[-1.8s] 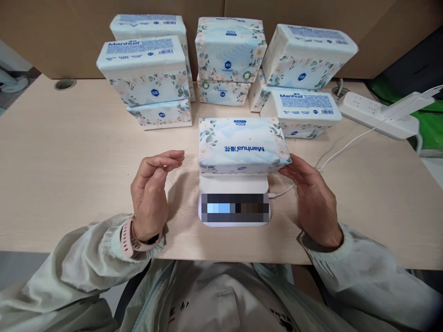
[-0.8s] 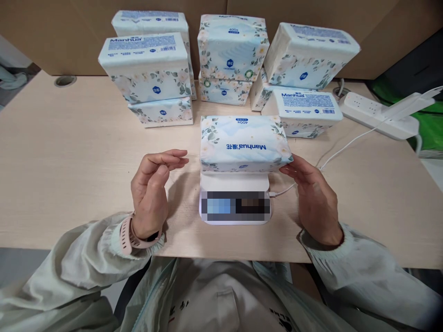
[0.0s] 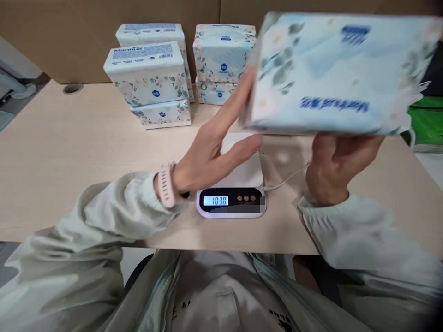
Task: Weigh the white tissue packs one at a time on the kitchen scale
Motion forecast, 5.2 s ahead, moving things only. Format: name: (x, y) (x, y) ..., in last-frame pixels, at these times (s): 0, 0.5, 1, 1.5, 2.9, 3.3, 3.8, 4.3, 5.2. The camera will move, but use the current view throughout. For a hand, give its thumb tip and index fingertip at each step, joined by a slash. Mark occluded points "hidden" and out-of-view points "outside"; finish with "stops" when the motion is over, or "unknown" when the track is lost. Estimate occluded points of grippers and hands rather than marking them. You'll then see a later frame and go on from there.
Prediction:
white floral tissue pack: (343, 74) (319, 82) stops
white floral tissue pack: (147, 74) (147, 74) (147, 74) (179, 72) (237, 148) stops
left hand: (265, 143)/(277, 85) (274, 113)/(269, 92) (77, 43)/(115, 60) (124, 110)/(149, 81) (176, 164)/(186, 152) (178, 163)/(187, 144) (179, 165)/(188, 143) (185, 170)/(190, 140) unknown
right hand: (317, 136)/(361, 97) (341, 99)/(372, 75) (204, 62)/(194, 66) (225, 83)/(206, 69) (288, 174)/(279, 149) (291, 169)/(282, 148) (294, 166)/(282, 147) (287, 169)/(276, 147) (179, 121)/(192, 140)

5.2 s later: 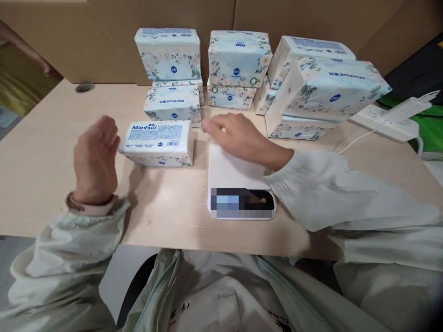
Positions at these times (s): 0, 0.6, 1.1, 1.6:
white floral tissue pack: (173, 104) (207, 124) (247, 146) (246, 146)

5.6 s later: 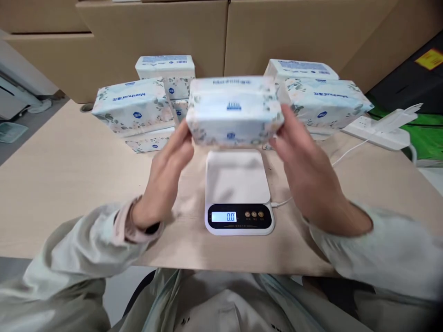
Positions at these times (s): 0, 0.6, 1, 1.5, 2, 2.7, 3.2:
white floral tissue pack: (234, 112) (235, 159) stops
right hand: (270, 136)/(274, 100) (309, 185)/(303, 158) (313, 186)/(301, 158) (323, 186)/(306, 159) (315, 184)/(294, 159) (324, 179)/(279, 172) (313, 182)/(273, 175)

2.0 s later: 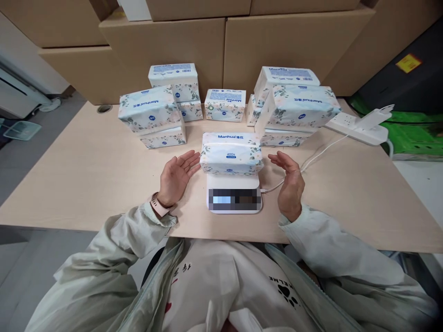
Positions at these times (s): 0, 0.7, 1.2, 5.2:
right hand: (292, 172)/(279, 153) (298, 167)/(267, 163) (290, 170)/(261, 165) (232, 106)/(234, 99)

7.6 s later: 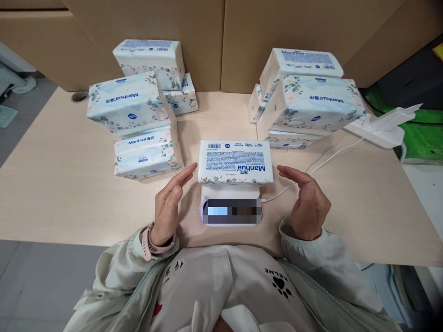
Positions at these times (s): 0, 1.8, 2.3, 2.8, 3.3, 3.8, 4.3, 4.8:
white floral tissue pack: (129, 104) (129, 104) (142, 103) (150, 63) stops
white floral tissue pack: (147, 153) (147, 153) (147, 153) (147, 153) (163, 140) (133, 130) (147, 129) (147, 129)
white floral tissue pack: (235, 162) (235, 162) (235, 162) (235, 162) (126, 112) (117, 93) (125, 94) (125, 94)
white floral tissue pack: (150, 61) (150, 61) (198, 74) (177, 61) (205, 74) (209, 72) (204, 90) (231, 169)
white floral tissue pack: (181, 98) (181, 98) (199, 112) stops
left hand: (178, 182)/(193, 167) (95, 9)/(131, 63) (161, 59)/(172, 84) (119, 200)/(35, 158) (150, 150)/(150, 126) (187, 130)/(175, 81) (171, 90)/(181, 74) (206, 177)/(200, 159)
right hand: (306, 183)/(284, 169) (187, 64)/(190, 73) (215, 72)/(215, 78) (169, 165)/(164, 90) (204, 104)/(204, 69) (209, 92)/(229, 55) (214, 116)/(238, 60) (253, 180)/(251, 133)

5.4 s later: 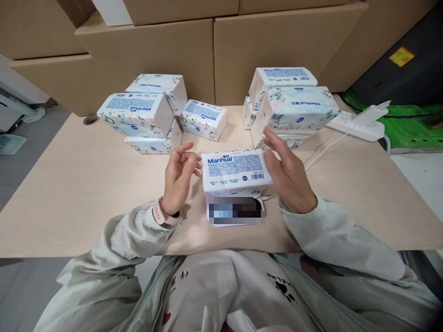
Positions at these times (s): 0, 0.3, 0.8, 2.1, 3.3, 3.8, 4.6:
white floral tissue pack: (235, 172) (235, 172) (235, 172) (235, 172) (146, 167) (139, 171) (139, 171)
white floral tissue pack: (204, 120) (204, 120) (204, 120) (204, 120) (204, 120) (200, 121) (214, 124)
left hand: (196, 157)/(193, 148) (178, 165)/(185, 159) (179, 164)/(188, 161) (182, 167)/(191, 164) unknown
right hand: (265, 154)/(262, 129) (303, 170)/(290, 141) (311, 170)/(280, 155) (315, 165)/(277, 171) (170, 173)/(171, 166) (198, 134)/(202, 104) (243, 149)/(242, 107)

